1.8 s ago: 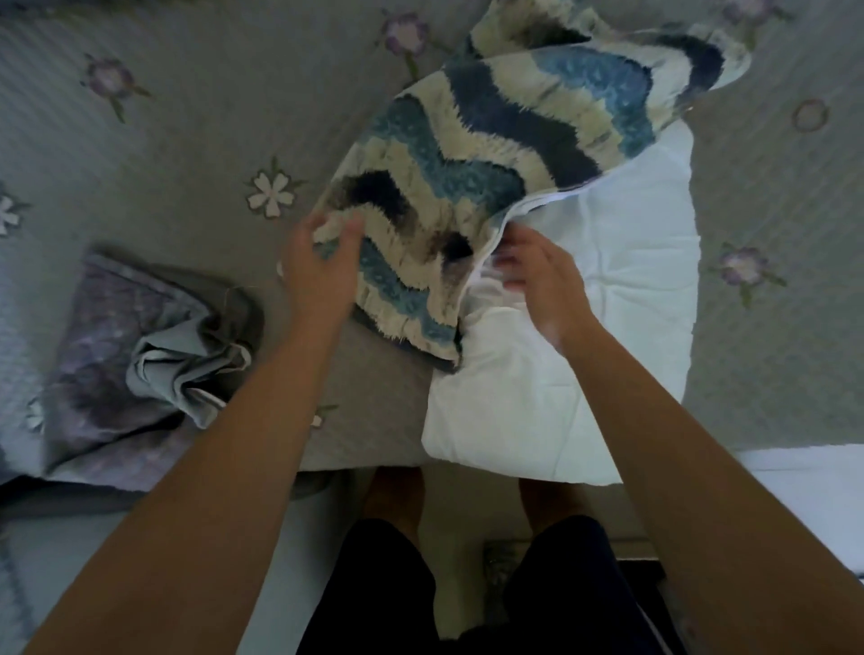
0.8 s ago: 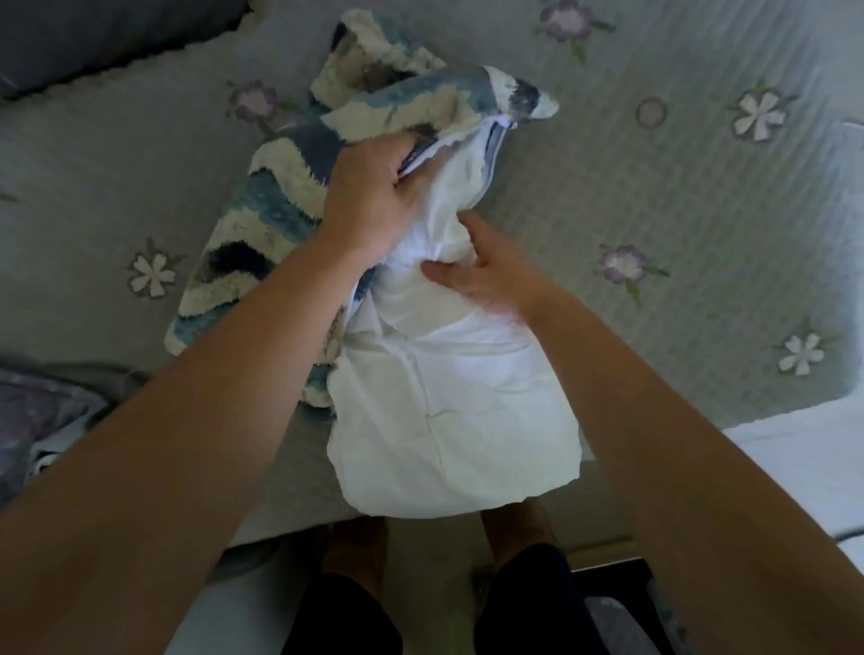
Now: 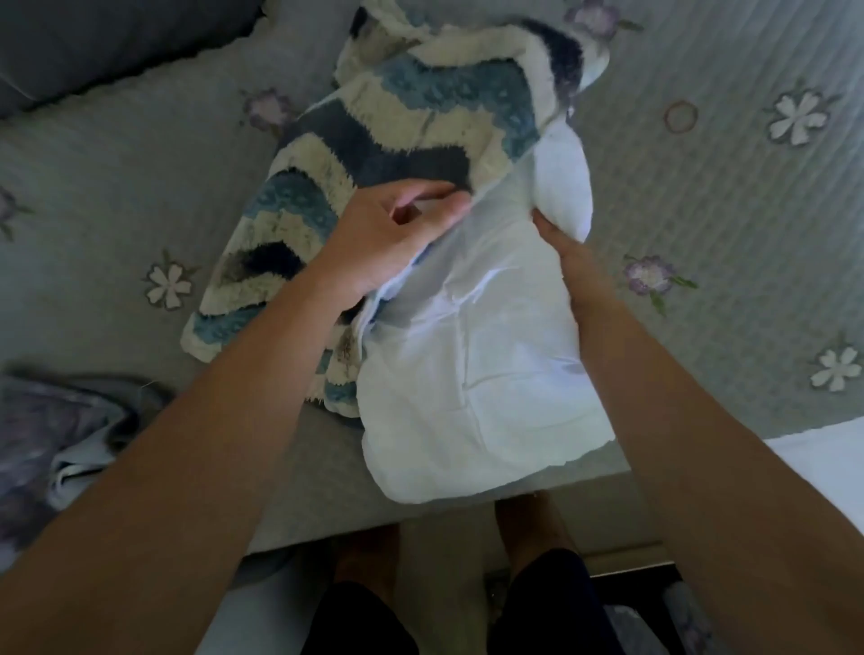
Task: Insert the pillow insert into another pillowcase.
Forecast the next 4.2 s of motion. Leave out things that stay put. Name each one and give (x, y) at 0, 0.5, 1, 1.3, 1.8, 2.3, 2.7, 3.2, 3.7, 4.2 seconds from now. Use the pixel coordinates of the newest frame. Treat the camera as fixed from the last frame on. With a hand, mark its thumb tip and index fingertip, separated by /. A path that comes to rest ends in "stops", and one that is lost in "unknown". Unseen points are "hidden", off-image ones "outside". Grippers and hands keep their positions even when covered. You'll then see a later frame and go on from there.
zigzag patterned pillowcase with grey back: (371, 155) (396, 193) (404, 184) (397, 191) (400, 225) (346, 217) (343, 251) (349, 262) (342, 292) (344, 329)
white pillow insert: (479, 331) (486, 343) (502, 331) (494, 330) (520, 306) (448, 300) (434, 326) (438, 359) (429, 400) (476, 365)
left hand: (458, 192)/(457, 205) (333, 241)/(325, 255) (355, 270)/(356, 286) (305, 357)/(303, 350) (370, 374)/(354, 359) (322, 371)/(302, 370) (314, 372)/(306, 382) (360, 413)/(346, 393) (305, 449)/(293, 452) (337, 486)/(320, 490)
right hand: (527, 216)/(530, 230) (502, 215)/(523, 216) (517, 181)/(534, 182) (456, 355)/(489, 311) (473, 392)/(466, 325) (396, 367)/(432, 326) (395, 385)/(427, 355) (414, 414)/(438, 355) (383, 471)/(381, 420) (367, 386)/(369, 368)

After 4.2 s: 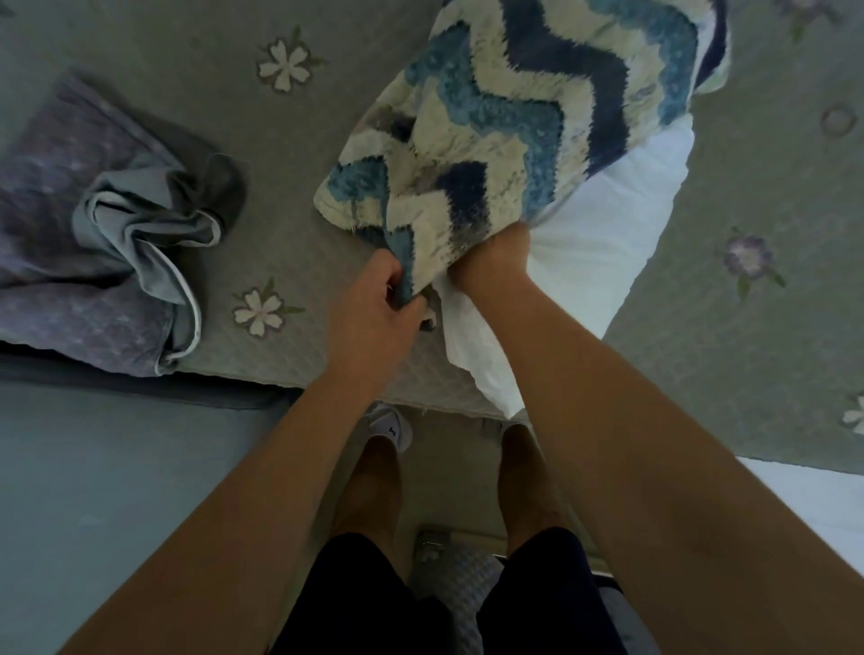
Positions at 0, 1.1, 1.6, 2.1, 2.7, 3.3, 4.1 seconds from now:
zigzag patterned pillowcase with grey back: (520, 115) (486, 60) (518, 112) (498, 114) (445, 95) (533, 52) (512, 198)
white pillow insert: (581, 250) (530, 173) (560, 233) (592, 174) (532, 171) (663, 186) (541, 377)
left hand: (415, 295)/(399, 289) (397, 295)/(405, 297) (417, 287)/(408, 274) (438, 308)/(446, 275) (417, 306)/(412, 261) (495, 262)/(480, 199) (458, 280)/(428, 298)
right hand: (461, 233)/(465, 220) (472, 240)/(510, 222) (449, 270)/(480, 256) (495, 215)/(535, 188) (477, 208)/(494, 179) (637, 198)/(655, 151) (604, 280)/(607, 248)

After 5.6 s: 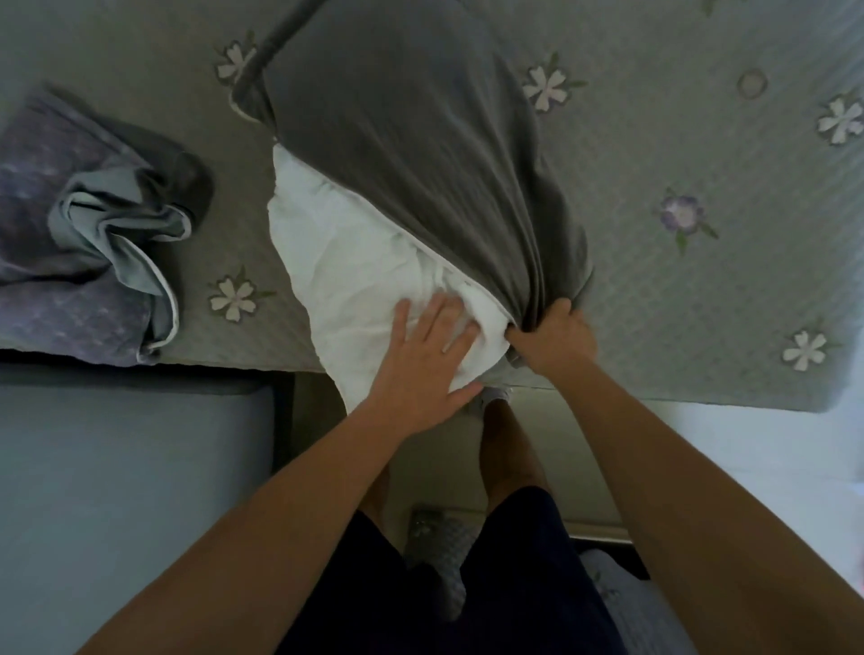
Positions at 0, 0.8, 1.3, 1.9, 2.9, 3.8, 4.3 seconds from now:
zigzag patterned pillowcase with grey back: (419, 149) (428, 146) (431, 146) (448, 136) (424, 111) (389, 94) (389, 171)
white pillow insert: (371, 277) (378, 280) (368, 263) (376, 268) (472, 299) (500, 236) (464, 218)
left hand: (476, 381)/(471, 322) (516, 367)/(521, 304) (447, 307)/(472, 266) (495, 314)/(503, 269) (461, 231)/(449, 203) (564, 91)/(562, 81) (548, 53)/(556, 48)
right hand: (509, 330)/(551, 317) (531, 297)/(544, 297) (534, 285)/(533, 314) (552, 312)/(548, 301) (564, 240)/(583, 242) (537, 211)/(534, 195) (474, 119)/(511, 91)

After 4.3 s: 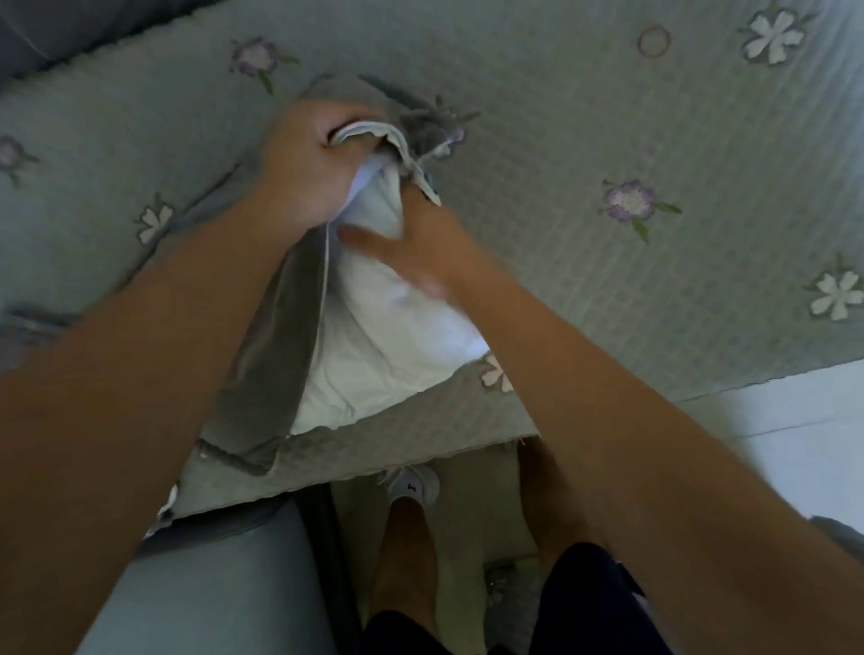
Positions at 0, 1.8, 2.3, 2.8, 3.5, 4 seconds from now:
zigzag patterned pillowcase with grey back: (277, 311) (481, 366) (439, 304) (389, 387) (381, 368) (396, 376)
white pillow insert: (378, 317) (433, 173) (412, 161) (392, 149) (441, 264) (461, 269)
left hand: (387, 140)/(398, 127) (329, 125)/(340, 144) outside/(322, 84) (342, 50)/(323, 37) (335, 283)/(281, 253) (400, 221)/(344, 222)
right hand: (340, 230)/(380, 176) (401, 219)/(419, 145) unknown

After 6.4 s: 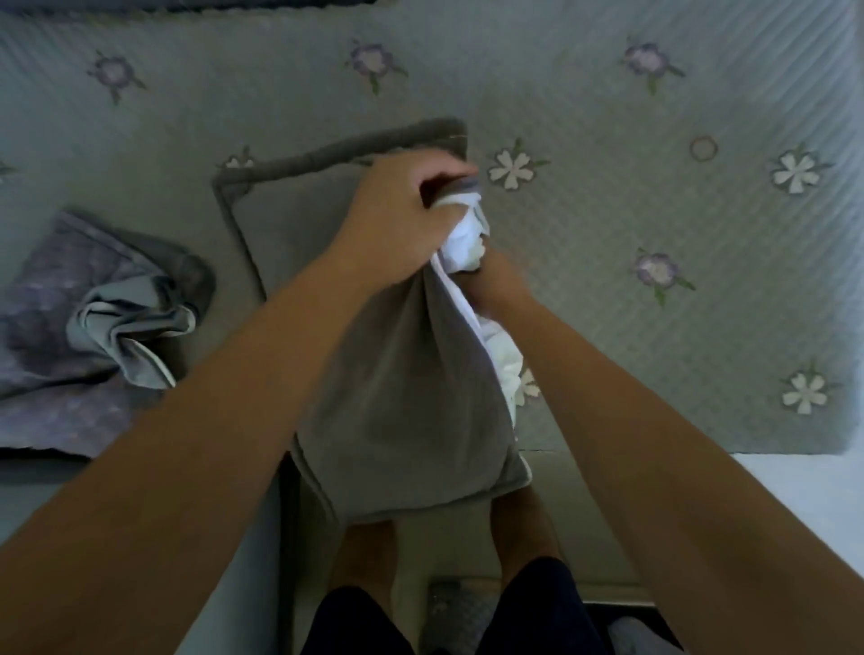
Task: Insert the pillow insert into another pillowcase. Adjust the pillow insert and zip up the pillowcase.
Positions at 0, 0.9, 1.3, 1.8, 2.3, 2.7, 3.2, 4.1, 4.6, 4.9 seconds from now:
zigzag patterned pillowcase with grey back: (398, 344) (406, 305) (438, 290) (426, 296) (429, 291) (434, 299) (440, 288) (528, 108) (434, 234) (429, 236)
white pillow insert: (479, 317) (508, 152) (554, 262) (544, 257) (536, 252) hidden hidden outside (435, 356) (443, 359)
left hand: (484, 204)/(479, 168) (335, 181)/(332, 208) (337, 176)/(332, 195) (320, 170)/(329, 169) (298, 177)/(308, 183) (275, 181)/(269, 187) (437, 196)/(405, 149) (347, 33)/outside (351, 385)/(345, 344) (382, 363)/(377, 331)
right hand: (445, 264)/(458, 253) (469, 174)/(453, 194) (479, 159)/(479, 165) (372, 181)/(376, 193) (442, 172)/(454, 157) (486, 143)/(503, 141) (521, 174)/(519, 193) (643, 75)/(679, 82) (533, 375)/(526, 339) (560, 368)/(586, 345)

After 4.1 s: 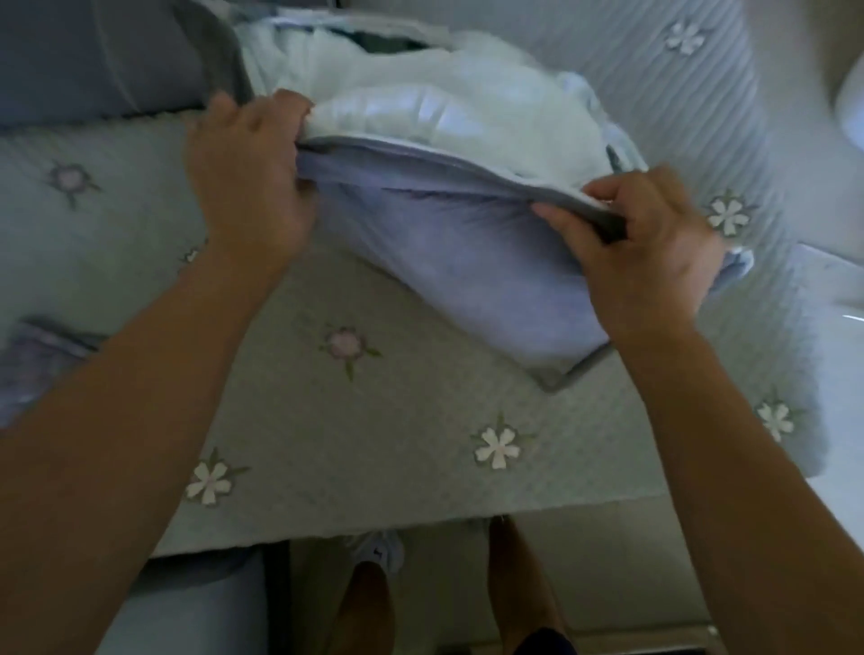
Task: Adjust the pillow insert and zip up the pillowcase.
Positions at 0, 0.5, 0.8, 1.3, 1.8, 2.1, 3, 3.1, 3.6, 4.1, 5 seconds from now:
zigzag patterned pillowcase with grey back: (459, 223) (393, 319) (388, 325) (404, 316) (404, 323) (412, 327) (405, 320) (412, 318) (402, 320) (389, 309) (393, 312)
white pillow insert: (439, 101) (409, 434) (415, 441) (441, 418) (439, 456) (433, 456) (414, 457) (402, 447) (405, 443) (430, 398) (394, 424)
left hand: (284, 164)/(288, 122) (327, 473)/(317, 430) (355, 451)/(347, 420) (407, 382)/(419, 361) (395, 441)/(408, 422) (416, 448)/(416, 437) (403, 360)/(382, 320) (406, 344)/(385, 303) (368, 383)/(354, 356) (420, 428)/(395, 380) (298, 397)/(299, 386)
right hand: (557, 193)/(592, 190) (508, 444)/(496, 408) (534, 432)/(555, 407) (564, 396)/(575, 379) (550, 427)/(559, 419) (535, 448)/(530, 410) (455, 406)/(462, 359) (458, 414)/(460, 374) (453, 401)/(469, 353) (484, 343)/(487, 346) (553, 404)/(593, 373)

